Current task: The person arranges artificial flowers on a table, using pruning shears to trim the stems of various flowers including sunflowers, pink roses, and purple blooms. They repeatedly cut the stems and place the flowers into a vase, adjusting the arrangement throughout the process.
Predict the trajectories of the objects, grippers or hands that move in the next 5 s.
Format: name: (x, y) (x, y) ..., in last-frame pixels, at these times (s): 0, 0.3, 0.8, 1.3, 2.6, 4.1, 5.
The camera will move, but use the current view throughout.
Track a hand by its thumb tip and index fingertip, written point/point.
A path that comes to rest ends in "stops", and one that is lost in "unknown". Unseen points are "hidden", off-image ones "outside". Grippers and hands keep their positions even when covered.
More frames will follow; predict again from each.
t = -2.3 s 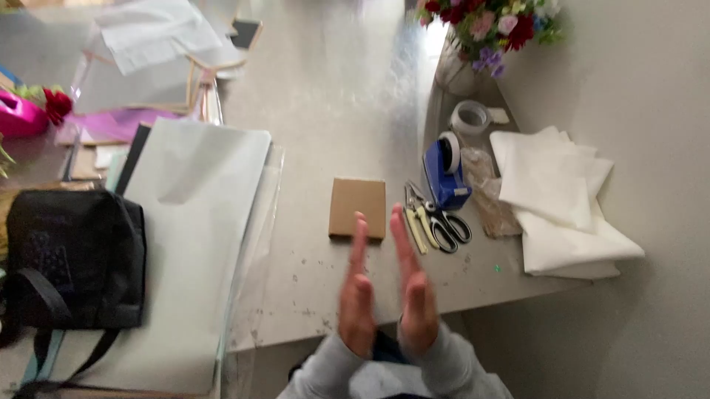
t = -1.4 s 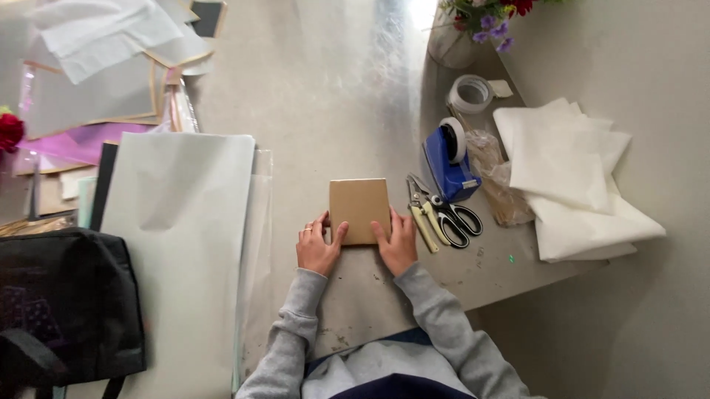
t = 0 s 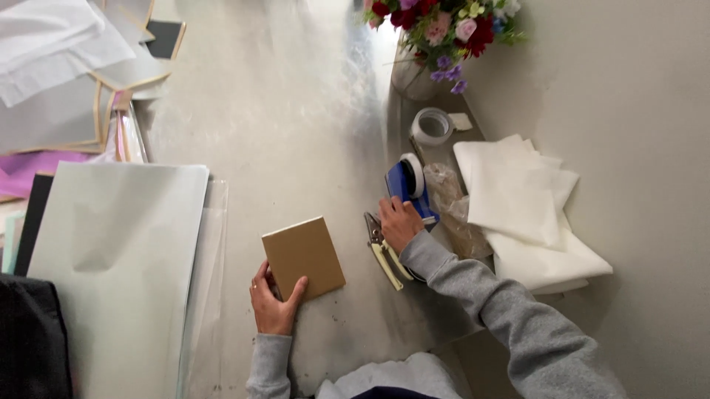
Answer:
brown cardboard box: (303, 259) (303, 259) (304, 255) (304, 254) (283, 263) (282, 269) (282, 269)
vase of mixed artificial flowers: (435, 39) (435, 39) outside outside (322, 77) (332, 116) (332, 116)
single purple rose with leaves: hidden outside outside outside (314, 55) hidden (382, 99)
blue flower stem: hidden outside outside outside (196, 50) (407, 189) (407, 189)
purple peony bunch: hidden outside outside outside (238, 66) (431, 142) (431, 142)
left hand: (304, 281)/(267, 260) (302, 281)/(266, 260) (305, 278)/(266, 260) (306, 276)/(265, 259) (280, 282)/(241, 269) (267, 254)/(259, 237) (379, 199)/(390, 170)
right hand: (389, 214)/(390, 220) (388, 206)/(391, 211) (414, 71)/(429, 46) (411, 63)/(425, 59) (318, 190)/(317, 168) (423, 173)/(427, 161) (388, 173)/(423, 120)

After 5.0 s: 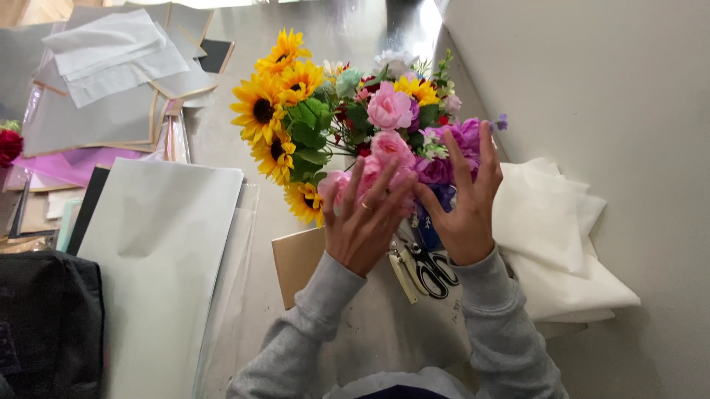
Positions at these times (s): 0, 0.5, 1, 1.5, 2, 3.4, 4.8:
single purple rose with leaves: (412, 111) (412, 111) (412, 111) (412, 111) (412, 111) (408, 291) (368, 295)
purple peony bunch: (457, 153) (485, 148) (475, 148) (497, 139) (461, 169) stops
left hand: (404, 202)/(416, 175) (372, 186)/(373, 162) (450, 188)/(439, 160) (415, 177)/(408, 166) (416, 189)/(401, 176) (391, 326)/(399, 314) (337, 284)/(339, 267)
right hand: (413, 179)/(449, 132) (463, 173)/(489, 135) (433, 162)/(497, 129) (448, 142)/(473, 111) (490, 127)/(480, 113) (420, 292)/(398, 258) (415, 223)/(428, 210)

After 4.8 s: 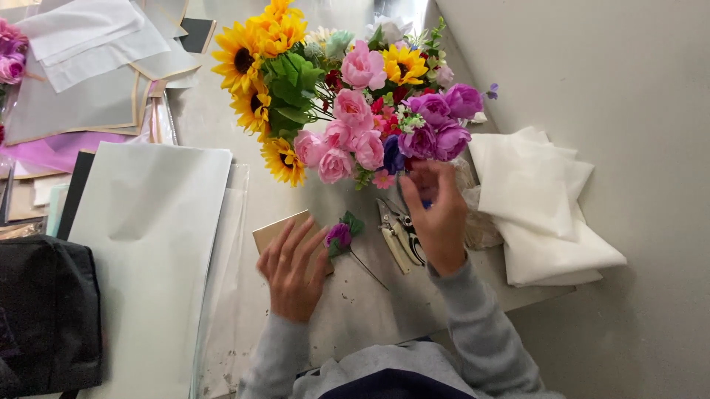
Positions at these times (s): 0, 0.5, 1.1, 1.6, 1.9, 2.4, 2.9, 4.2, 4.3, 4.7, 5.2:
cream-handled pruning shears: (395, 236) (395, 236) (395, 236) (395, 236) (395, 236) (395, 236) (391, 252) (349, 280) (366, 277) (341, 299) (338, 306)
blue flower stem: (393, 154) (428, 131) (587, 126) (496, 170) (488, 203) (463, 222) (214, 208) (304, 174) (283, 171) (381, 177) (382, 189)
left hand: (326, 248)/(327, 230) (363, 147)/(374, 129) (380, 159)/(385, 140) (435, 262)/(437, 257) (416, 268)/(421, 269) (379, 306)/(393, 300) (309, 302)/(312, 306) (291, 306)/(304, 292) (274, 310)/(300, 292) (300, 307)/(309, 299) (313, 305)/(314, 316)
right hand: (400, 182)/(413, 170) (411, 141)/(441, 117) (546, 129)/(622, 121) (512, 199)/(517, 187) (442, 245)/(427, 240) (440, 245)/(425, 233) (385, 249)/(391, 251) (332, 300)/(314, 271) (354, 298)/(339, 271) (334, 318)/(339, 284) (341, 325)/(342, 289)

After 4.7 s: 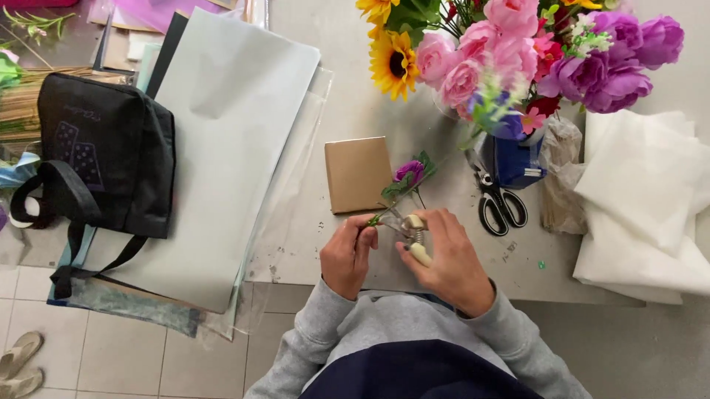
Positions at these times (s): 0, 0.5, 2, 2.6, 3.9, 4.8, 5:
cream-handled pruning shears: (410, 233) (401, 240) (460, 234) (493, 199) outside outside outside
blue flower stem: (494, 116) (486, 131) (468, 140) stops
purple peony bunch: (612, 60) (612, 60) (612, 60) (612, 60) outside outside outside
cut green stem piece: hidden hidden (408, 232) hidden (491, 216) stops
left hand: (371, 227)/(380, 222) (380, 230)/(377, 240) (408, 231)/(421, 221) (483, 161)/(491, 139) (636, 68)/outside outside outside
right hand: (397, 248)/(412, 218) (397, 258)/(411, 224) (421, 246)/(440, 243) (483, 205)/(502, 196) outside (651, 1)/outside (610, 20)/outside

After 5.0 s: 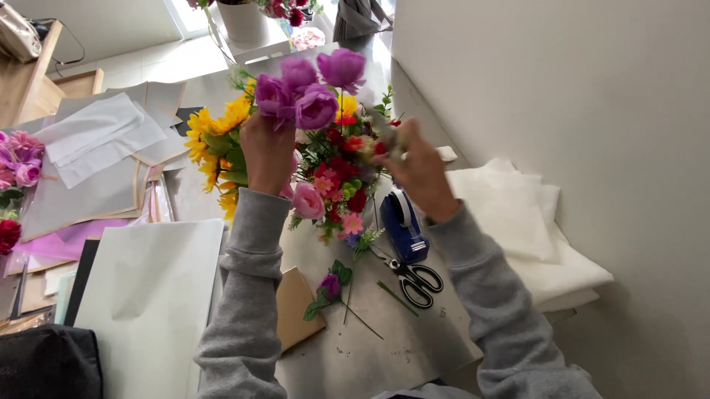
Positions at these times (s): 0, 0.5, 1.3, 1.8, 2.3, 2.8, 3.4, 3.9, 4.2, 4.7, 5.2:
cream-handled pruning shears: (394, 139) (364, 113) (417, 65) (398, 55) (405, 99) (396, 87) (346, 128) (363, 123) (360, 104) (360, 125) (355, 149)
purple peony bunch: (308, 89) (327, 81) (413, 20) (382, 19) (274, 31) (286, 38) (160, 55) (108, 71) (162, 52) (133, 57) (128, 54)
small red and pink flower sprig: hidden hidden (353, 98) (321, 101) (306, 102) (320, 102) (266, 92) (256, 91) (282, 84) (268, 85) (243, 91)
left hand: (297, 109)/(294, 126) (325, 108)/(327, 99) (360, 175)/(331, 178) (356, 153)/(337, 156) (345, 145)/(324, 135) (335, 167)/(315, 138) (305, 135)/(305, 131) (287, 129)/(303, 122) (313, 124)/(311, 122) (296, 125)/(301, 120) (277, 118)/(282, 105)
right hand: (371, 157)/(391, 135) (327, 141)/(359, 115) (375, 77)/(397, 70) (358, 70)/(376, 68) (354, 133)/(396, 118) (358, 127)/(388, 107) (340, 148)/(354, 136) (346, 157)/(369, 132) (359, 143)/(375, 118) (356, 162)/(366, 138) (358, 172)/(365, 155)

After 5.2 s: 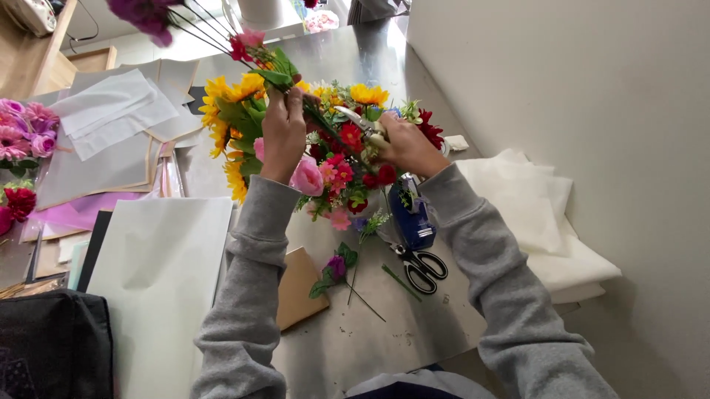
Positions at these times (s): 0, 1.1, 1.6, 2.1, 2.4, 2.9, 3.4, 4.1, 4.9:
vase of mixed artificial flowers: (330, 146) (334, 143) (310, 112) (301, 139) stops
cream-handled pruning shears: (368, 129) (364, 237) (332, 202) (374, 259) (392, 263) (349, 262) (385, 238) (400, 193) (332, 297)
purple peony bunch: (150, 17) (102, 175) (138, 231) (254, 187) (275, 187) (310, 188) (278, 205) (242, 209) (327, 235)
small red and pink flower sprig: (261, 58) (178, 247) (195, 295) (275, 261) (282, 258) (307, 258) (349, 222) (363, 206) (346, 212)
left hand: (293, 89)/(298, 77) (204, 271)/(222, 259) (214, 327)/(242, 323) (276, 297)/(279, 282) (291, 292)/(306, 288) (301, 291)/(323, 298) (298, 298)/(302, 290) (267, 311)/(271, 299) (309, 322)/(318, 313)
right hand: (370, 151)/(378, 135) (360, 211)/(359, 203) (327, 179)/(326, 175) (365, 249)/(357, 260) (373, 269)/(368, 260) (315, 283)/(317, 272) (344, 242)/(351, 224) (379, 198)/(399, 194) (310, 303)/(309, 297)

